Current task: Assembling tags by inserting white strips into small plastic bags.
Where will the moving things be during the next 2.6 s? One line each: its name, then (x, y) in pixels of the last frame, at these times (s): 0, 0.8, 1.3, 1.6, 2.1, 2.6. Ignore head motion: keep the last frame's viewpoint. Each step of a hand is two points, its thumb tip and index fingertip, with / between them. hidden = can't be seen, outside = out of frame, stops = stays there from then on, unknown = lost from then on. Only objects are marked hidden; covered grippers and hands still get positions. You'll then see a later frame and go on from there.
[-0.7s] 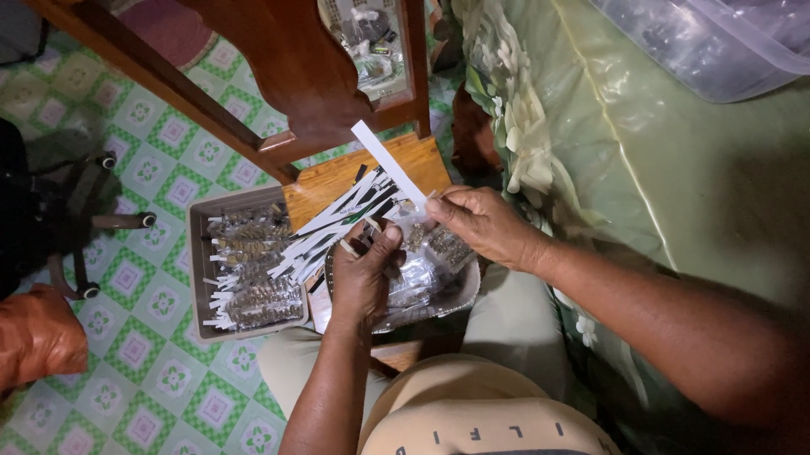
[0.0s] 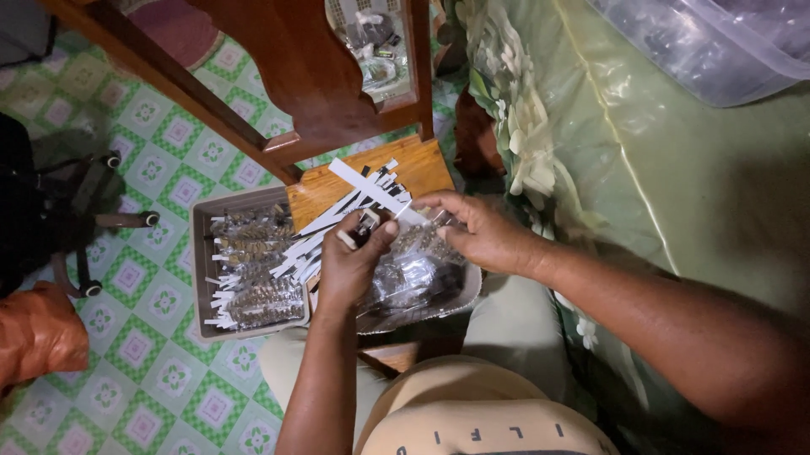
white paper strip: (376, 193) (370, 199) (380, 202) (380, 198) (376, 210) (367, 223)
small white stapler: (361, 229) (368, 230) (378, 234) (347, 234) (375, 245) (381, 247)
left hand: (405, 223)/(397, 218) (410, 220)/(401, 216) (417, 222)/(409, 218) (364, 221)/(379, 215) (394, 261)/(375, 222) (412, 259)/(392, 232)
right hand: (444, 235)/(414, 200) (429, 227)/(418, 204) (432, 230)/(430, 217) (433, 227)/(429, 215) (434, 233)/(429, 226) (427, 235)/(424, 230)

